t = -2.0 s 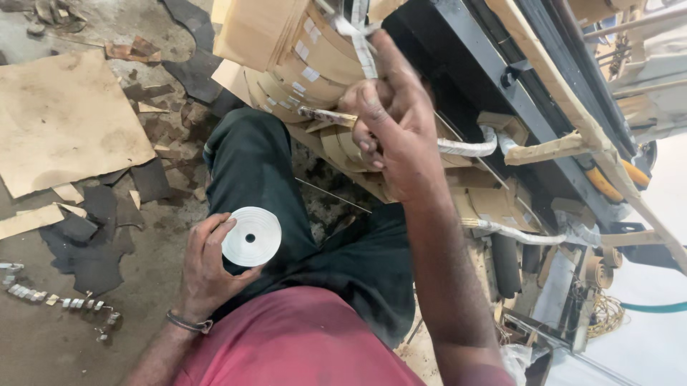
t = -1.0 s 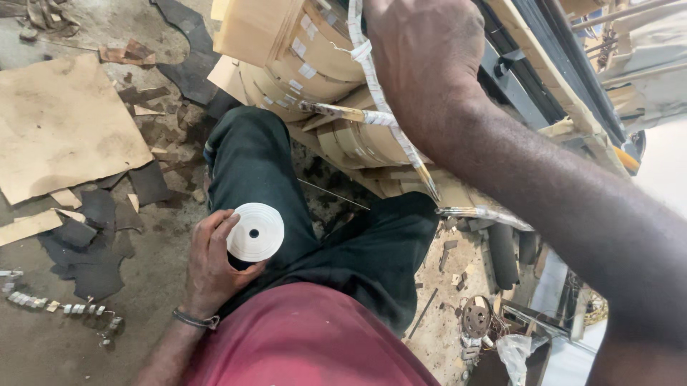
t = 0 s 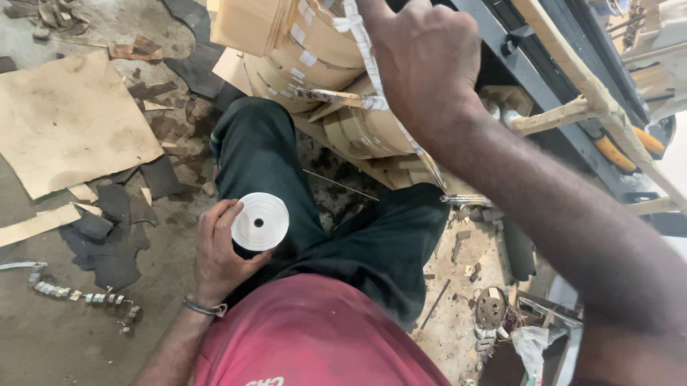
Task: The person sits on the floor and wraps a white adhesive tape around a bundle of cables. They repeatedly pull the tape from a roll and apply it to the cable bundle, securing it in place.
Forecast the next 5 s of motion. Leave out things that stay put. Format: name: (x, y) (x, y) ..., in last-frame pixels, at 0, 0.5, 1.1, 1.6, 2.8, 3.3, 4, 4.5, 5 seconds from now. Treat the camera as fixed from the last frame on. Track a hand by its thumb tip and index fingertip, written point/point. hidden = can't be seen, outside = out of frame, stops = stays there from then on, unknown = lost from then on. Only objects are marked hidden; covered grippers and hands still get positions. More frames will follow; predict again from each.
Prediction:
white tape roll: (259, 222) (272, 228) (291, 208) (321, 231) (492, 201) (501, 206) (495, 205) (544, 189) (566, 193)
left hand: (268, 247)/(238, 204) (278, 252)/(254, 210) (297, 230)/(276, 188) (327, 250)/(311, 216) (469, 219)/(463, 208) (464, 199)/(455, 206) (284, 188)/(270, 187) (396, 191)/(389, 179) (382, 168)/(361, 185)
right hand: (366, 59)/outside (383, 33)/outside (436, 48)/(525, 3) (567, 166)/(652, 104) (500, 216)/(510, 171) (493, 217)/(521, 174) (493, 214)/(512, 182) (507, 207)/(596, 185) (543, 210)/(621, 187)

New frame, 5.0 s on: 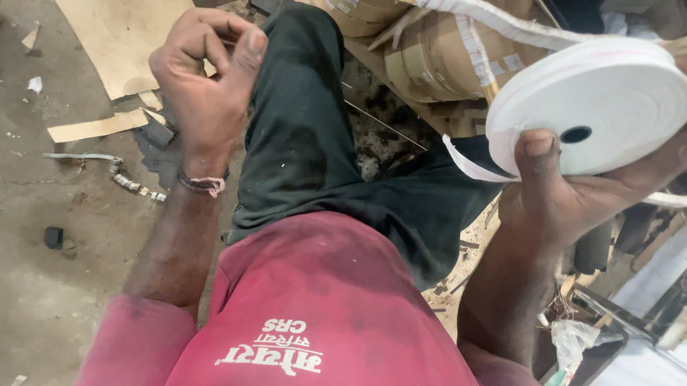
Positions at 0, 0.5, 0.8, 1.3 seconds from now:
white tape roll: (585, 113) (593, 73) (507, 66) (509, 37)
left hand: (274, 31)/(246, 57) (421, 135)/(415, 122) (413, 76)/(410, 63) (443, 24)/(432, 20)
right hand: (533, 138)/outside (559, 87)/outside (503, 70)/(570, 21) (533, 33)/outside

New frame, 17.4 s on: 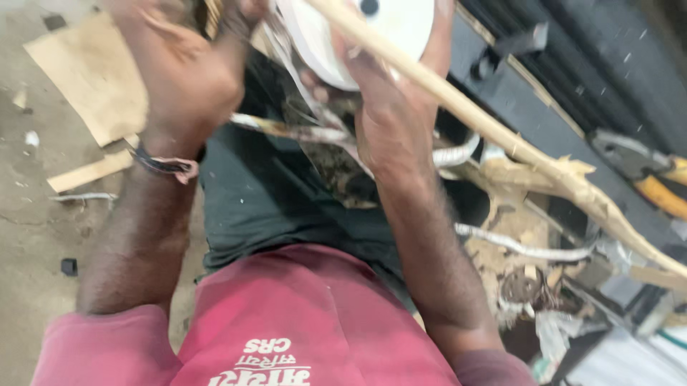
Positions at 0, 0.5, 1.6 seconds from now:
white tape roll: (363, 24) (348, 18) (315, 89)
left hand: (249, 3)/outside outside (248, 47)/(248, 39)
right hand: (348, 35)/outside (354, 37)/outside (317, 98)/(334, 31)

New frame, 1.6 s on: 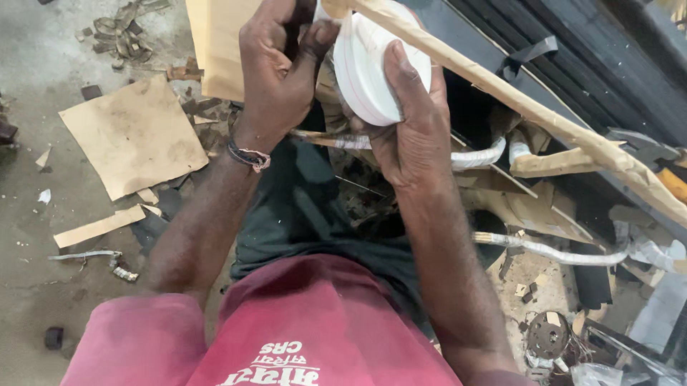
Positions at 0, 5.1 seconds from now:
right hand: (397, 51)/(394, 18) outside

